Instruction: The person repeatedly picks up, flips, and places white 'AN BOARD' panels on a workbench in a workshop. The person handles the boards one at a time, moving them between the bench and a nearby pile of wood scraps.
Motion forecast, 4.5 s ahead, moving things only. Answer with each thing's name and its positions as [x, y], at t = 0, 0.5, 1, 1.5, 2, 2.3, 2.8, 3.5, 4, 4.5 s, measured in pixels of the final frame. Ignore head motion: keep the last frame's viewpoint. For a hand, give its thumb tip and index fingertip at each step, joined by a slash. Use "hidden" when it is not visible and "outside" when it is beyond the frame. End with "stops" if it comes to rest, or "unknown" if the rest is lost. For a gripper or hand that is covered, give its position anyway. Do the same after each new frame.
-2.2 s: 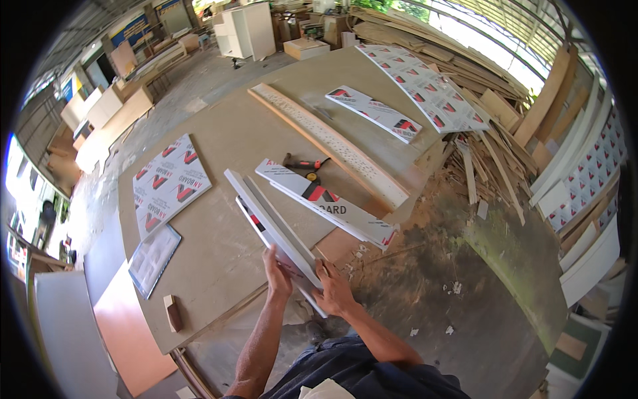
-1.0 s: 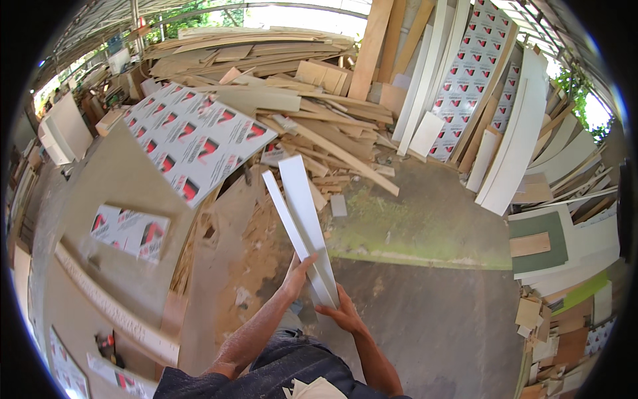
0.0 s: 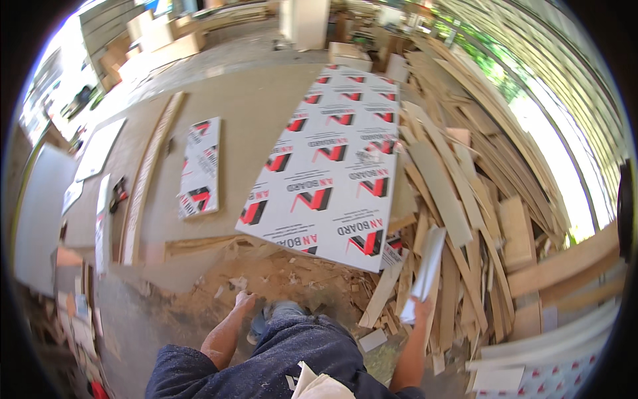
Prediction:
bundle of white board strips: [425, 271] [422, 212] [422, 212] [422, 212] [422, 212] [422, 212] [422, 212] [422, 212] [422, 212] hidden
left hand: [256, 295]/[253, 297] [261, 347]/[260, 350] [239, 350]/[240, 353] [207, 331]/[207, 332] [213, 329]/[214, 332] [213, 327]/[214, 328] [205, 323]/[204, 323] [212, 334]/[209, 335] [182, 273]/[182, 272] [204, 223]/[191, 213]
right hand: [412, 296]/[423, 294] [404, 263]/[403, 265] [356, 284]/[355, 284] [347, 276]/[347, 277] [348, 272]/[353, 269] [346, 258]/[356, 250] [338, 253]/[348, 247] [341, 261]/[350, 255] [332, 263]/[337, 257] [220, 212]/[229, 199]

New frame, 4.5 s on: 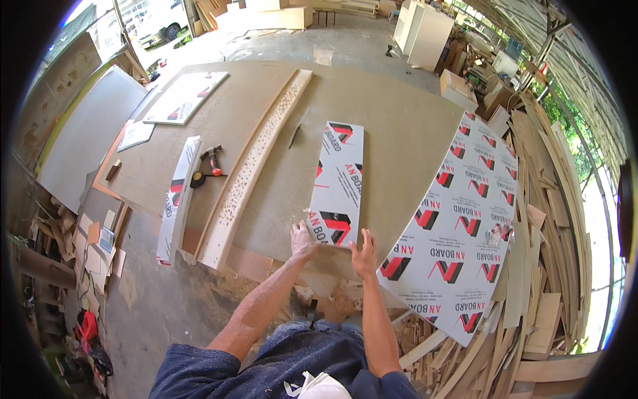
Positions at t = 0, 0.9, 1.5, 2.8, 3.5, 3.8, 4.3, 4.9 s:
small AN BOARD panel: [337, 184] [268, 252] [260, 242] [273, 208] [281, 182] [285, 170] [288, 167] [297, 142]
left hand: [321, 244]/[305, 225] [225, 317]/[217, 306] [223, 308]/[215, 304] [248, 283]/[246, 254] [258, 246]/[255, 219] [261, 237]/[257, 209] [263, 233]/[259, 205] [259, 196]/[267, 176]
right hand: [351, 245]/[363, 233] [289, 276]/[294, 272] [275, 267]/[281, 252] [278, 252]/[286, 238] [284, 220]/[293, 207] [274, 244]/[286, 217] [279, 232]/[285, 217] [291, 197]/[297, 183]

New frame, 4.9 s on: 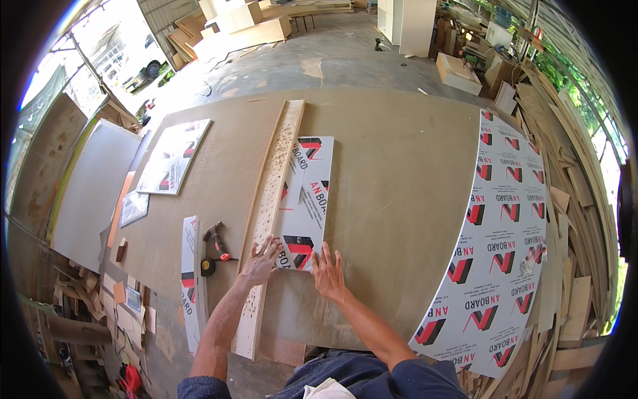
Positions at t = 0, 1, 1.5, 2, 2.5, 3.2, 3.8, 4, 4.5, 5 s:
small AN BOARD panel: [305, 201] [312, 157] [335, 144] [341, 142] [343, 141] [342, 140] [344, 231] [337, 266] [298, 324] [281, 310]
narrow AN BOARD strip: hidden hidden [304, 148] [305, 135] [264, 124] [213, 153] stops
left hand: [277, 271]/[280, 247] [286, 218]/[291, 195] [288, 202]/[294, 180] [308, 164]/[298, 156] [253, 139]/[248, 147] [227, 259]/[224, 255] [319, 327]/[304, 308] [313, 343]/[299, 324] [277, 392]/[270, 381] [269, 373]/[258, 371]
right hand: [312, 269]/[315, 252] [323, 214]/[324, 197] [351, 197]/[353, 181] [343, 198]/[364, 177] [345, 195]/[366, 176] [342, 192]/[365, 175] [321, 302]/[326, 300] [318, 332]/[318, 331] [309, 328]/[312, 328] [290, 322]/[294, 316]

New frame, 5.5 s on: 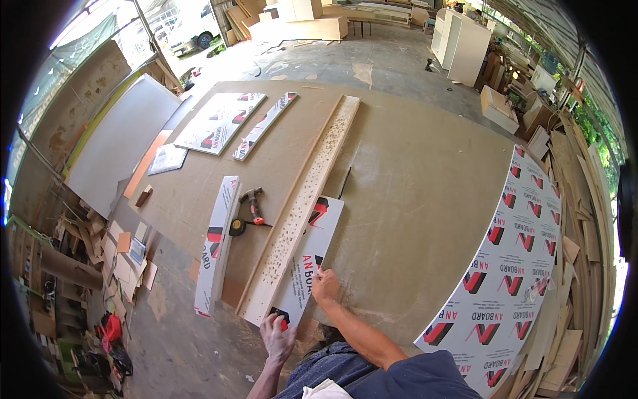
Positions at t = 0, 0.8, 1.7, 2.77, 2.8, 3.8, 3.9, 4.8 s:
small AN BOARD panel: [308, 264] [318, 241] [327, 218] [345, 171] [345, 170] [361, 122] [375, 123] [400, 165]
thin white offcut strip: hidden hidden hidden hidden hidden [361, 152] [378, 155] [416, 191]
left hand: [293, 328]/[280, 317] [315, 282]/[305, 265] [295, 279]/[309, 249] [310, 228]/[325, 196] [311, 226]/[326, 194] [346, 159]/[354, 136] [363, 158]/[367, 138] [400, 225]/[402, 207]
right hand: [314, 274]/[318, 275] [324, 272]/[327, 264] [311, 292]/[317, 271] [386, 246]/[399, 236] [386, 246]/[399, 236] [380, 246]/[397, 237] [382, 247]/[399, 238] [404, 245]/[415, 245]

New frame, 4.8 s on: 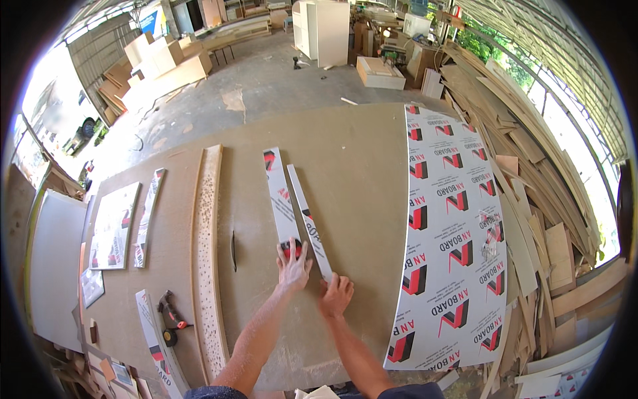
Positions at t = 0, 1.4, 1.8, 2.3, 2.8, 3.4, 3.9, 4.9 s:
small AN BOARD panel: [282, 202] [324, 339] [324, 336] [338, 341] outside [127, 368] [134, 352] [169, 391]
large AN BOARD sheet: [454, 234] [444, 233] [449, 225] [450, 223] [454, 229] [454, 229] [454, 229] [471, 225]
left hand: [311, 263]/[304, 244] [303, 383]/[282, 371] [297, 372]/[277, 359] [310, 375]/[285, 363] outside/[279, 385] [159, 387]/[154, 384] [158, 350]/[158, 353] [329, 335]/[328, 329]
right hand: [324, 282]/[336, 276] [486, 346]/[480, 340] [496, 314]/[492, 306] [486, 304]/[472, 317] [459, 321]/[460, 324] [386, 374]/[385, 373] [408, 398]/[408, 398] [494, 297]/[490, 303]

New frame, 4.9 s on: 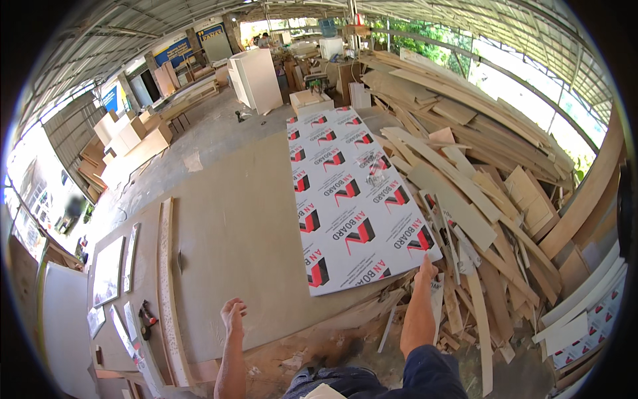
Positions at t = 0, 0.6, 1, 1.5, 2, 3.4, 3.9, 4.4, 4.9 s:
large AN BOARD sheet: [349, 195] [351, 244] [356, 262] [365, 258] [357, 267] [378, 392] [459, 398] [554, 386] hidden
crumpled clear plastic film: [375, 168] [375, 168] [395, 244] [459, 246] hidden hidden hidden hidden hidden
left hand: [235, 306]/[236, 302] [301, 345]/[288, 342] [310, 370]/[307, 364] [316, 366]/[314, 358] [312, 334]/[312, 337] [363, 314]/[372, 311] [435, 364]/[447, 355] [507, 365]/[511, 356] [562, 360]/[564, 353]
right hand: [422, 255]/[420, 263] [432, 339]/[430, 343] [400, 278]/[414, 259] [482, 256]/[486, 258] [443, 312]/[451, 323] outside unknown

